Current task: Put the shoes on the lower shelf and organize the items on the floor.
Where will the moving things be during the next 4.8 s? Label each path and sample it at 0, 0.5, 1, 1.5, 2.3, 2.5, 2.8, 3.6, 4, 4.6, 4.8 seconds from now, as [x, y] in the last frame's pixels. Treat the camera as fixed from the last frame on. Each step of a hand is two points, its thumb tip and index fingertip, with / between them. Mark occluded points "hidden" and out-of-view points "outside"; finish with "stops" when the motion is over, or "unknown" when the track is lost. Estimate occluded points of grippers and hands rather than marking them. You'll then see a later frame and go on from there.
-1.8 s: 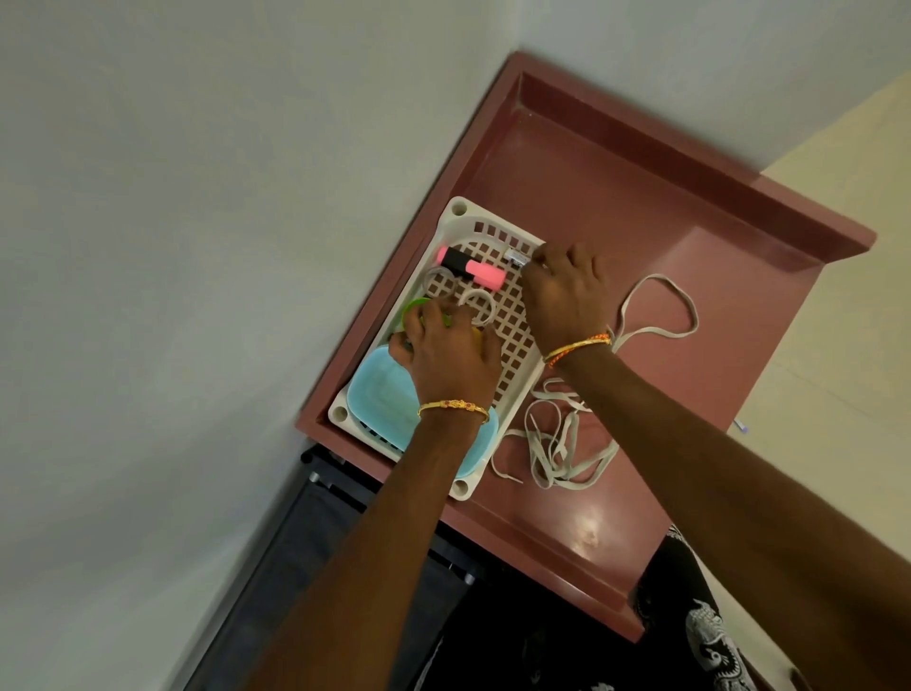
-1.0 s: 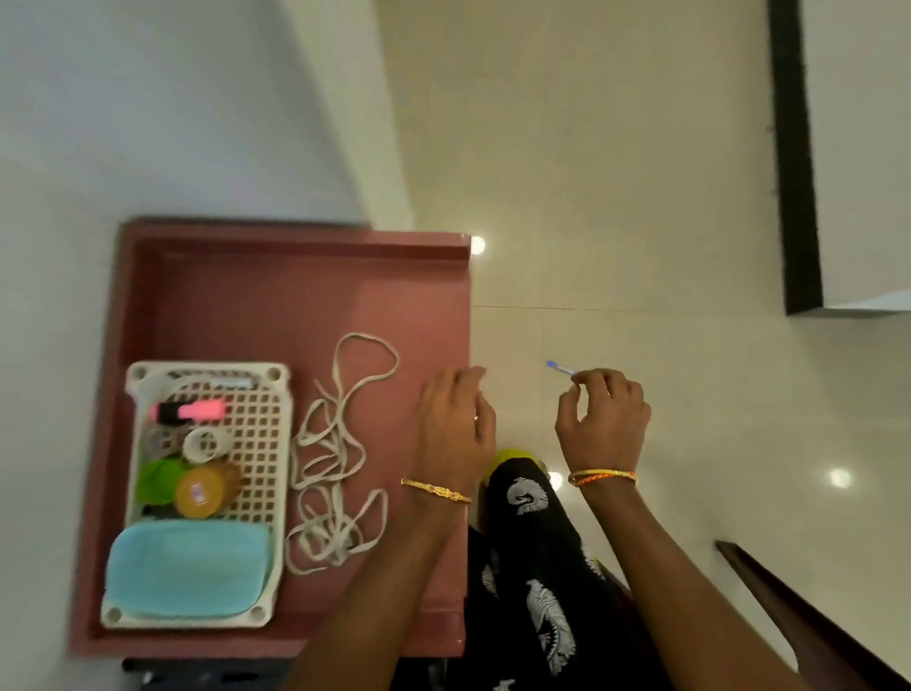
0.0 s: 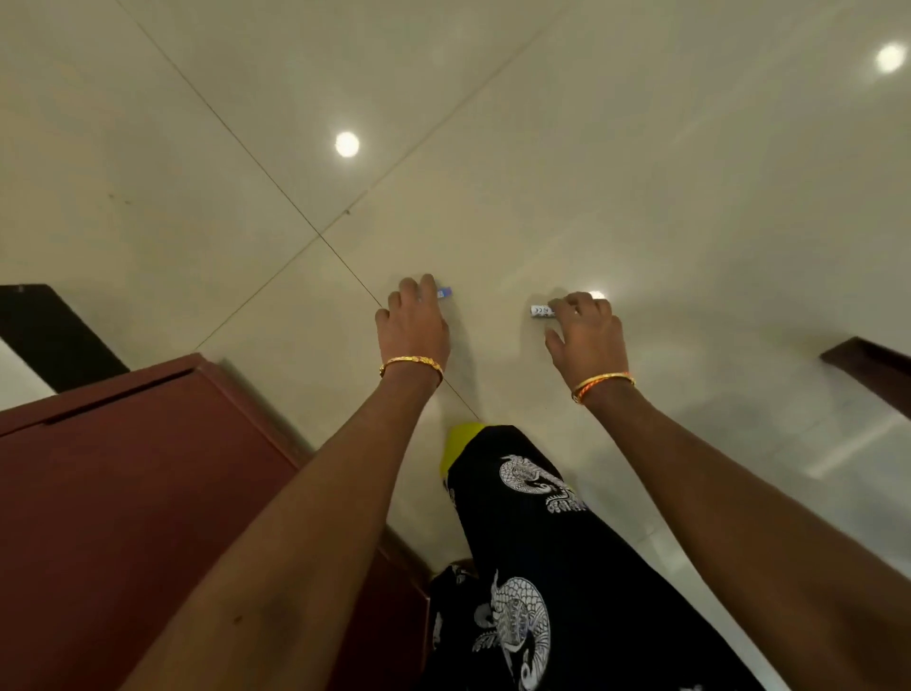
blue pen: [438, 293] [423, 299] [143, 364] hidden outside outside outside outside outside outside hidden
white battery with dark lettering: [544, 311] [542, 300] [282, 271] hidden outside outside outside outside stops
left hand: [424, 318]/[422, 291] [410, 311]/[405, 307] [96, 451]/[132, 383] unknown
right hand: [556, 335]/[557, 316] [551, 303]/[557, 290] [319, 285]/[327, 252] unknown

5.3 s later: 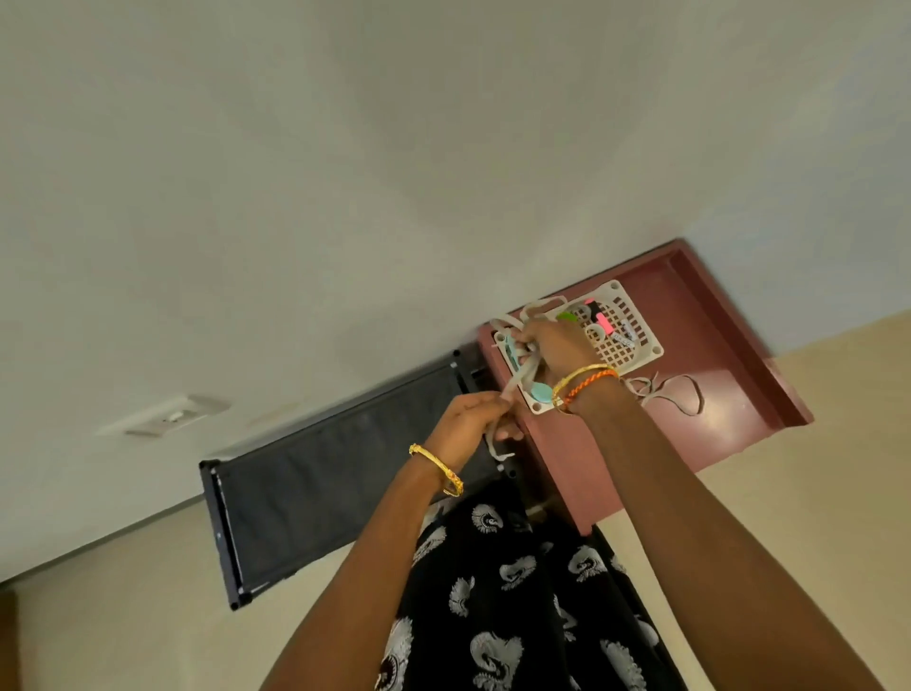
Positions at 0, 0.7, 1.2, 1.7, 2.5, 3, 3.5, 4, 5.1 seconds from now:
off-white flat shoelace: [522, 368] [370, 429] [171, 491] outside hidden hidden hidden hidden hidden
left hand: [509, 395]/[531, 420] [262, 321]/[317, 301] [60, 296]/[120, 291] outside unknown
right hand: [520, 336]/[513, 341] [393, 334]/[368, 308] [117, 347]/[102, 394] unknown

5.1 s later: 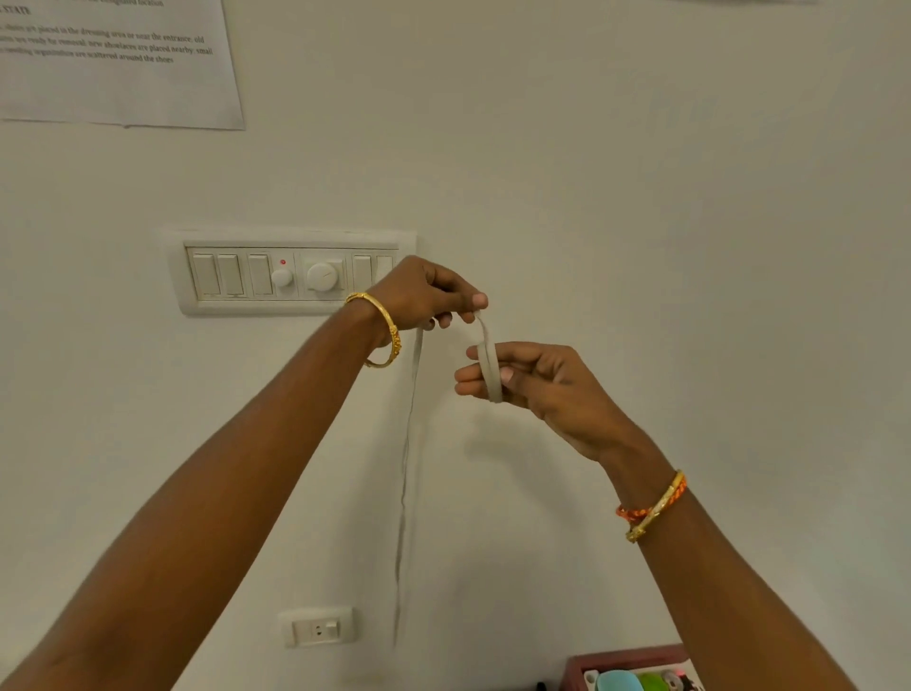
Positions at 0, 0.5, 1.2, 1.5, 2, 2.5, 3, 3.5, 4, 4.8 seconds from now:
off-white flat shoelace: [490, 370] [527, 319] [513, 337] [520, 363] [533, 327] [541, 343] [524, 359] [533, 337] [522, 388] [546, 348]
left hand: [481, 301]/[482, 305] [481, 383]/[496, 401] [500, 332]/[521, 364] [482, 293]/[497, 314] [493, 364]/[486, 395] [522, 354]/[515, 389] [499, 316]/[491, 347] [516, 393]/[525, 431] [505, 329]/[498, 361] [519, 392]/[535, 416]
right hand: [502, 367]/[471, 352] [533, 320]/[515, 293] [524, 352]/[498, 347] [523, 341]/[496, 356] [546, 305]/[517, 300] [552, 334]/[527, 321] [536, 327]/[503, 347] [544, 319]/[526, 313] [525, 359]/[500, 385] [558, 330]/[535, 329]

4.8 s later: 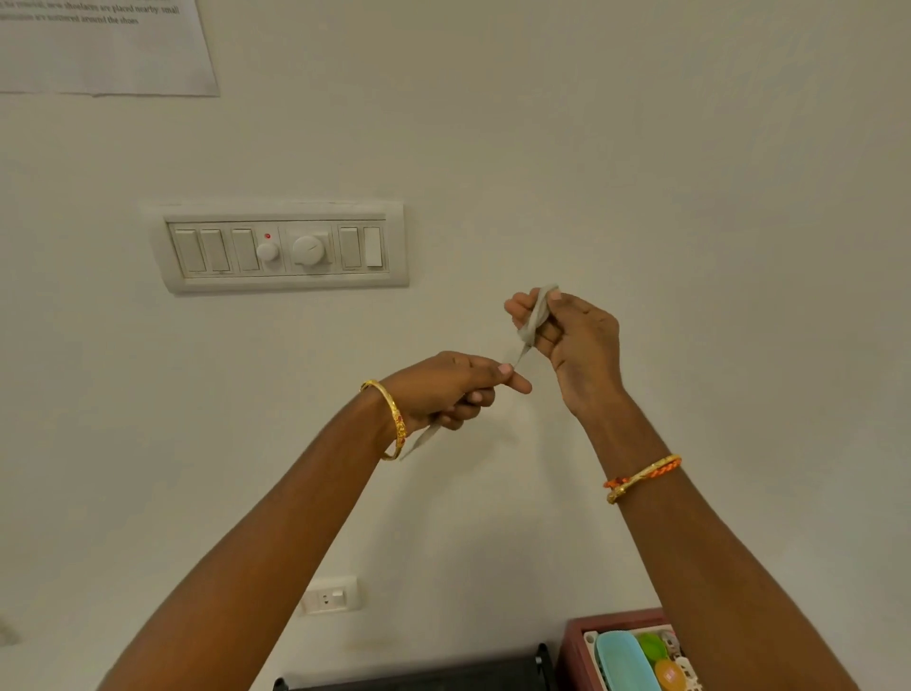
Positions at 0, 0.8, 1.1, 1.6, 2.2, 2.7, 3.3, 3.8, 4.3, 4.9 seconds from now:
off-white flat shoelace: [537, 316] [525, 351] [530, 322] [533, 320] [517, 348] [598, 518] [626, 656] [614, 660] stops
left hand: [509, 362]/[526, 385] [482, 268]/[487, 281] [487, 314]/[489, 316] [506, 328]/[522, 350] [489, 351]/[504, 366] [580, 505]/[585, 527] [614, 644]/[607, 656] [604, 651]/[595, 649] [632, 671]/[629, 665] outside
right hand: [548, 298]/[525, 298] [525, 314]/[501, 355] [543, 286]/[508, 318] [556, 290]/[521, 299] [541, 338]/[518, 341] [612, 530]/[616, 527] [635, 662]/[641, 663] [624, 677]/[621, 677] outside outside

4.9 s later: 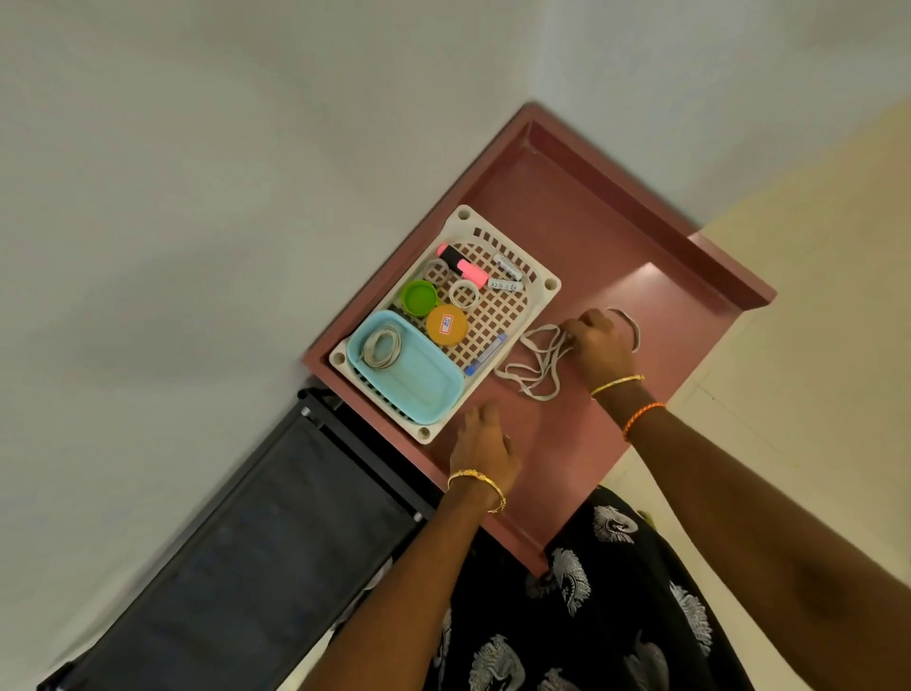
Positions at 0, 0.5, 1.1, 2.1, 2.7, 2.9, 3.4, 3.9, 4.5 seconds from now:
off-white flat shoelace: [545, 356] [537, 389] outside hidden hidden hidden hidden hidden hidden
left hand: [503, 437]/[498, 405] [495, 461]/[495, 401] outside unknown
right hand: [575, 356]/[569, 342] [526, 429]/[517, 430] outside unknown

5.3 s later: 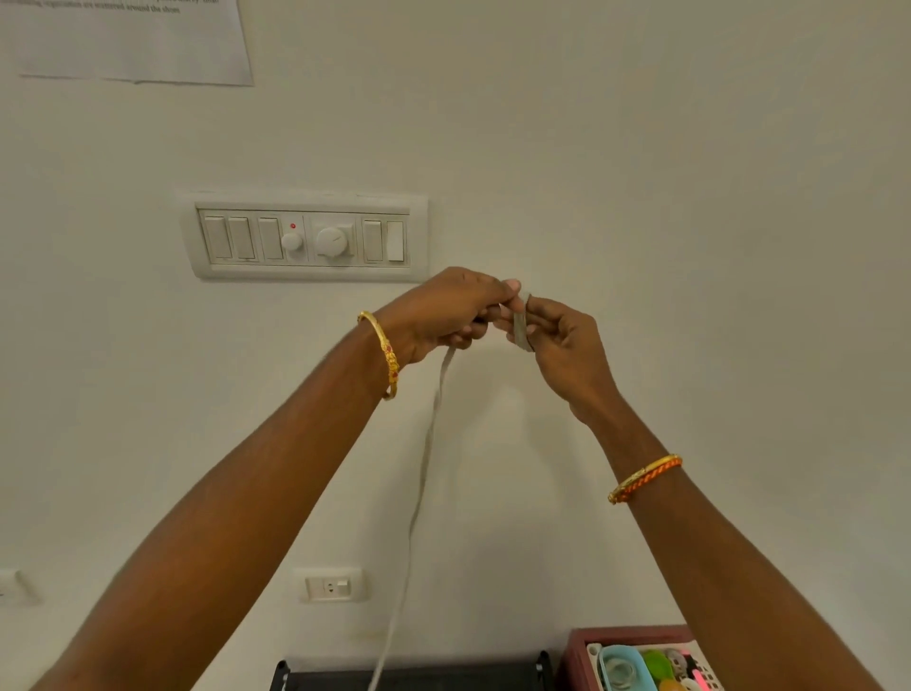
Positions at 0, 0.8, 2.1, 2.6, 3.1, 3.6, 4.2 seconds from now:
off-white flat shoelace: [521, 323] [520, 319] [534, 345] [562, 302] [532, 341] [524, 316] [553, 301]
left hand: [513, 277]/[522, 308] [505, 353]/[516, 369] [514, 296]/[505, 336] [545, 349]/[545, 398] [532, 269]/[521, 310] [494, 318]/[497, 355] [518, 364]/[517, 407]
right hand: [531, 332]/[509, 303] [529, 319]/[507, 290] [539, 329]/[511, 325] [569, 286]/[555, 270] [540, 317]/[510, 321] [540, 290]/[505, 286] [567, 290]/[545, 275]

